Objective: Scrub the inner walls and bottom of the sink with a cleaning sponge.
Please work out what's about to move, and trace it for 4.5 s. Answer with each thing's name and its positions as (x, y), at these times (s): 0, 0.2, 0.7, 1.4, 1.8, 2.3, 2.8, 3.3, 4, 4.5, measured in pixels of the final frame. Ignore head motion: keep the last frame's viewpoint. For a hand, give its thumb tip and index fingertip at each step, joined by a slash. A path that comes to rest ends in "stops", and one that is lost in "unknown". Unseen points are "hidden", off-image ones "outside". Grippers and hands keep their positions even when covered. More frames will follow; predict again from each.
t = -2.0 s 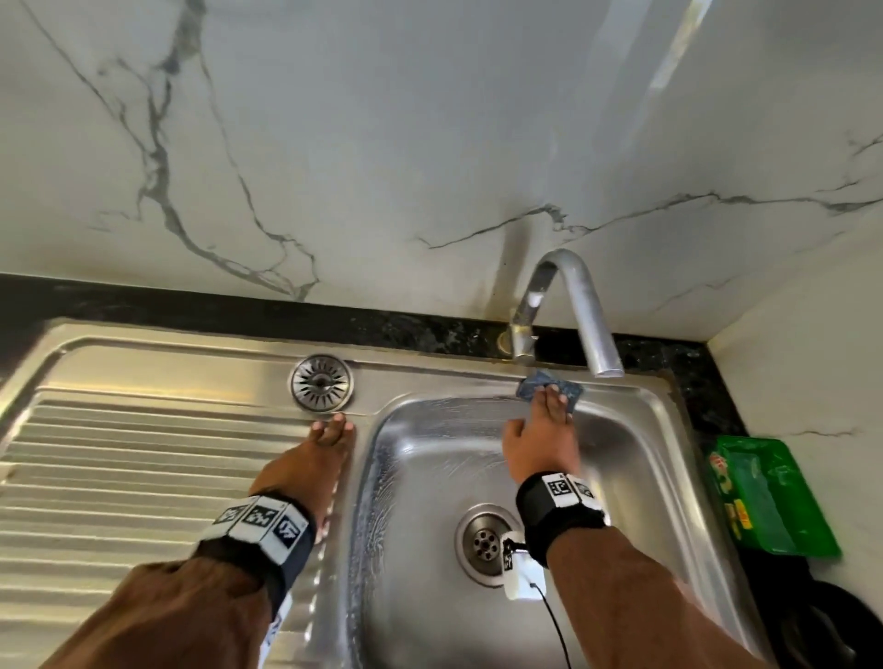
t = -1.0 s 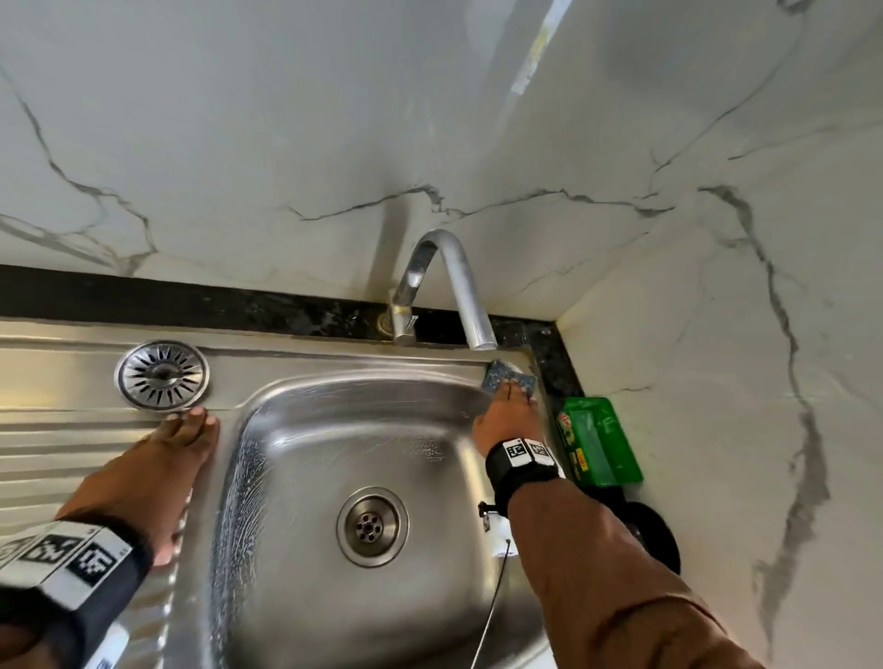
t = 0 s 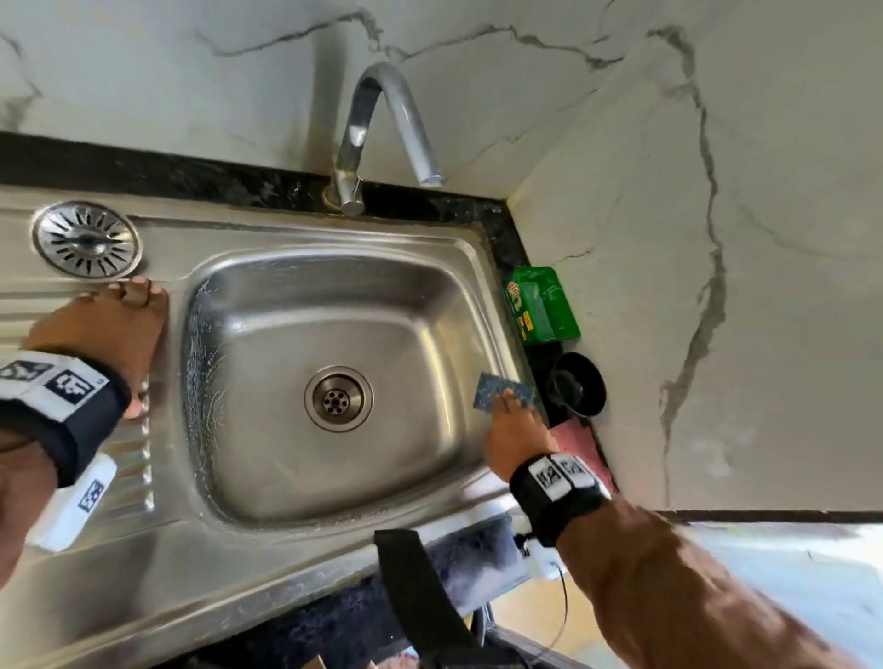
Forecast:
blue-grey scouring sponge: (502, 393) (519, 437) (523, 461) (248, 566) (206, 521) (368, 343) (337, 343) (304, 342) (258, 450) (343, 321)
left hand: (140, 368)/(140, 326) (139, 387)/(137, 342) (107, 401)/(126, 357) (153, 350)/(153, 340) (131, 379)/(148, 343) (136, 363)/(168, 321) (168, 352)/(193, 304) (160, 352)/(178, 304) (158, 351)/(164, 320) (140, 366)/(164, 305)
right hand: (496, 424)/(501, 390) (507, 470)/(508, 448) (509, 497)/(506, 492) (258, 577)/(270, 568) (228, 512)/(214, 507) (386, 340)/(375, 341) (415, 398)/(411, 391) (317, 406)/(299, 371) (320, 456)/(295, 460) (342, 374)/(316, 347)

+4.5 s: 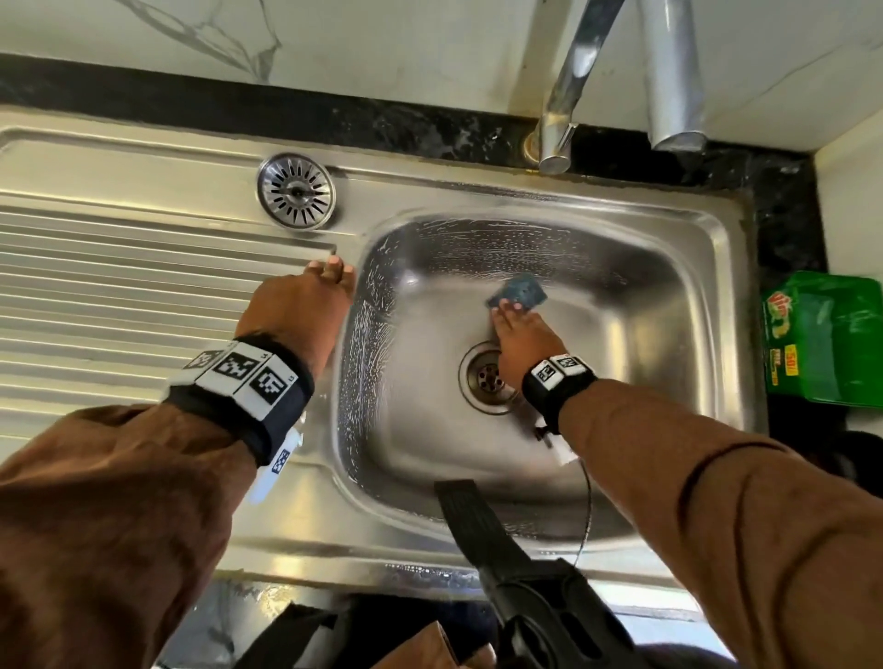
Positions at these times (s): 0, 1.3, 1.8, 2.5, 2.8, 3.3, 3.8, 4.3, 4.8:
blue-grey scouring sponge: (517, 294) (607, 325) (591, 320) (618, 359) (615, 417) (609, 378) (611, 457) (565, 456) (545, 325)
left hand: (313, 317)/(343, 260) (325, 486)/(369, 347) (326, 479)/(373, 344) (583, 378)/(612, 350) (551, 433)/(602, 428) (557, 409)/(605, 393) (569, 473)/(602, 462) (516, 454)/(558, 467) (527, 370)/(552, 336)
right hand: (503, 353)/(484, 316) (573, 356)/(578, 318) (579, 357)/(579, 355) (876, 412)/(845, 373) outside (732, 480)/(697, 448) (682, 517)/(657, 481) (657, 551)/(645, 508) (651, 554)/(642, 505)

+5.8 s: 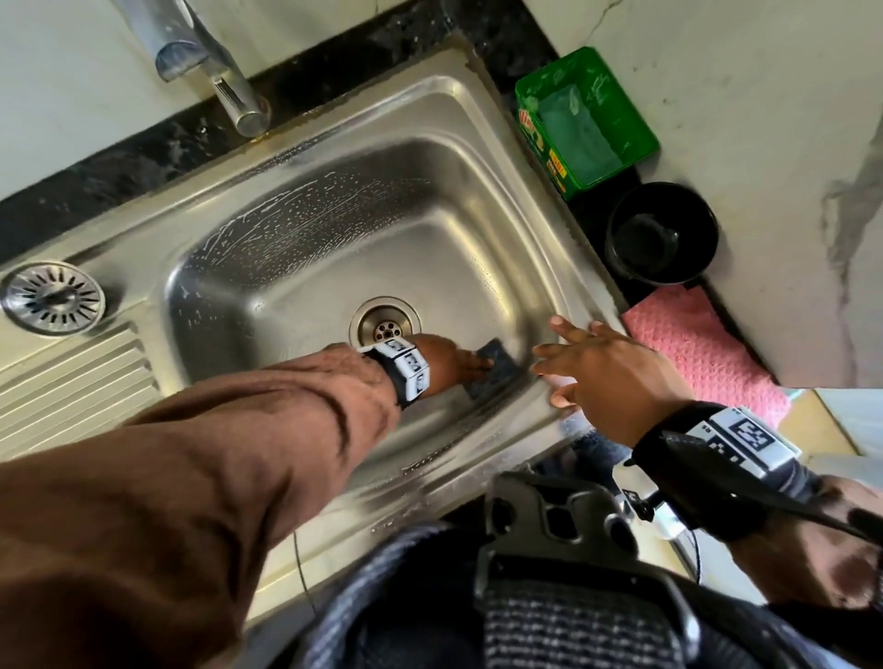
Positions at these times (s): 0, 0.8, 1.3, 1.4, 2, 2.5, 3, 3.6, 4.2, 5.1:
blue-grey scouring sponge: (490, 370) (332, 389) (315, 289) (361, 261) (457, 404) (400, 265) (451, 302) (512, 345) (300, 288) (475, 265)
left hand: (462, 384)/(486, 378) (340, 416)/(339, 401) (333, 330)/(303, 292) (372, 305)/(357, 260) (422, 401)/(449, 397) (402, 289)/(422, 258) (362, 388)/(360, 383) (487, 340)/(482, 330) (319, 331)/(311, 309) (475, 323)/(462, 258)
right hand: (553, 393)/(521, 364) (548, 391)/(518, 360) (559, 405)/(534, 381) (555, 391)/(522, 373) (564, 408)/(538, 384) (575, 410)/(545, 387) (551, 394)/(533, 375) (553, 415)/(531, 381) (551, 399)/(532, 377) (551, 413)/(531, 381)

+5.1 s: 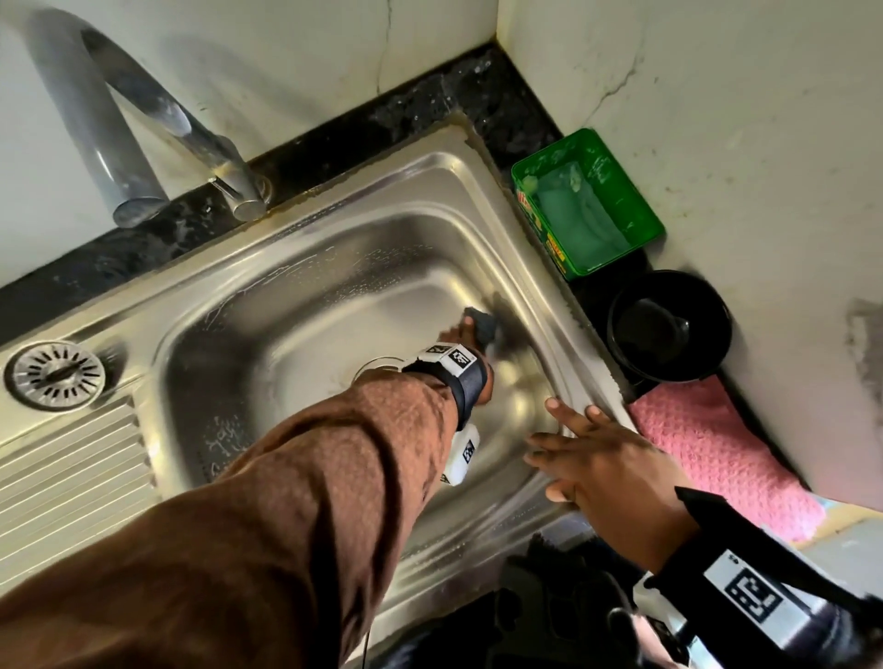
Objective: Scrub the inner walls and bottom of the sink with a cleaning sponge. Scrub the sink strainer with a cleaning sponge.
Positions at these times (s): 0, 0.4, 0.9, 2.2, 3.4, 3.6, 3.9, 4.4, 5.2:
blue-grey scouring sponge: (479, 328) (296, 356) (396, 301) (379, 346) (358, 555) (372, 565) (385, 599) (370, 534) (293, 558)
round metal sink strainer: (55, 375) (55, 375) (55, 375) (55, 375) (55, 375) (55, 375) (53, 375) (259, 541) (279, 629)
left hand: (478, 390)/(466, 319) (339, 385)/(319, 365) (428, 355)/(399, 300) (374, 369)/(377, 366) (129, 454)/(140, 437) (6, 412)/outside (31, 399)/(49, 394) (229, 531)/(225, 529) (256, 593)/(247, 606)
right hand: (553, 504)/(530, 467) (538, 479)/(531, 468) (554, 493)/(527, 464) (537, 485)/(507, 458) (344, 556)/(352, 527) (362, 565)/(375, 531) (360, 668)/(414, 545) (379, 529)/(383, 522) (300, 553)/(284, 527)

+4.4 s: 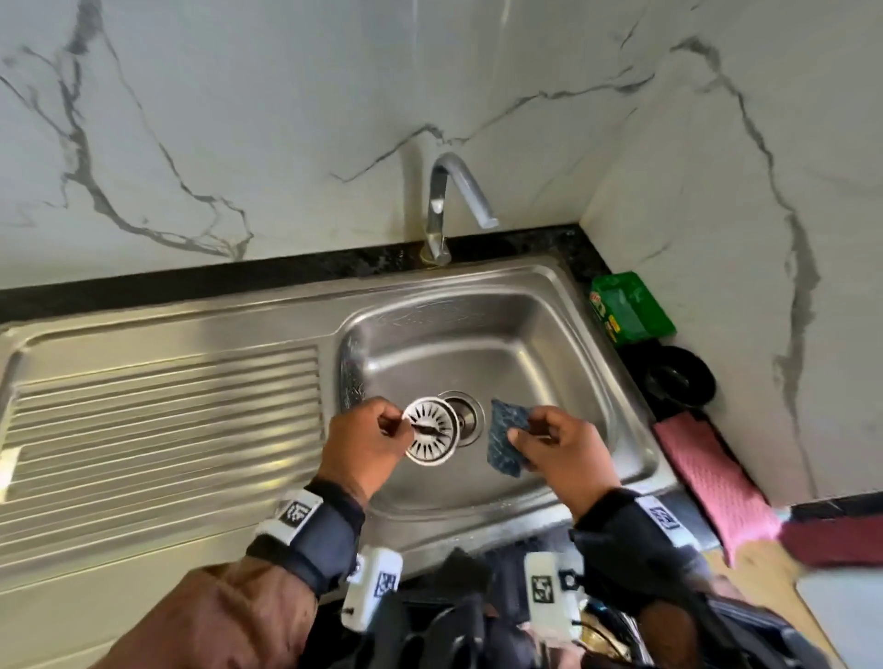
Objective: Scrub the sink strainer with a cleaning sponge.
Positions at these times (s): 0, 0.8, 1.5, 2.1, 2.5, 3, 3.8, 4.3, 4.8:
blue-grey scouring sponge: (508, 437) (459, 438) (464, 418) (483, 425) (463, 411) (471, 417) (479, 412) (476, 423) (482, 417)
round metal sink strainer: (429, 430) (457, 467) (457, 432) (455, 421) (450, 424) (452, 421) (456, 418) (453, 411) (459, 403)
left hand: (407, 422)/(403, 421) (442, 446)/(439, 448) (444, 418)/(444, 417) (439, 411)/(434, 407) (430, 410)/(429, 413) (430, 411)/(429, 415) (437, 418)/(432, 423) (433, 407)/(430, 419) (443, 405)/(431, 398)
right hand: (514, 435)/(520, 429) (465, 435)/(462, 414) (472, 416)/(467, 407) (480, 411)/(480, 406) (466, 413)/(463, 404) (472, 417)/(469, 407) (479, 413)/(480, 409) (474, 414)/(479, 412) (479, 405)/(486, 404)

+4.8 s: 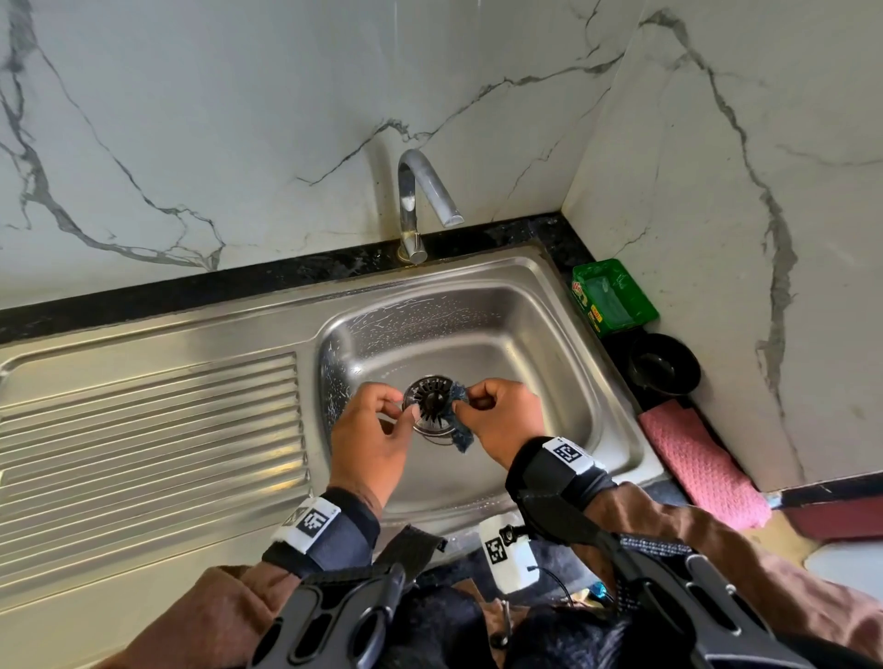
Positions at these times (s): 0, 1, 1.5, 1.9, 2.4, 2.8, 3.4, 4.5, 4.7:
blue-grey scouring sponge: (459, 418) (397, 374) (415, 409) (433, 408) (418, 399) (439, 390) (422, 360) (438, 376) (432, 420)
round metal sink strainer: (432, 406) (415, 405) (397, 391) (392, 378) (403, 383) (407, 384) (425, 404) (416, 396) (393, 379)
left hand: (416, 409)/(405, 402) (409, 408)/(415, 388) (403, 411)/(405, 384) (396, 400)/(402, 373) (409, 403)/(417, 377) (405, 403)/(414, 378) (420, 408)/(432, 389) (411, 414)/(424, 389) (395, 391)/(401, 373)
right hand: (455, 406)/(463, 404) (413, 385)/(412, 370) (430, 412)/(423, 399) (443, 403)/(437, 395) (436, 403)/(429, 392) (447, 397)/(442, 384) (448, 378)/(425, 369) (449, 376)/(433, 355) (431, 410)/(430, 389)

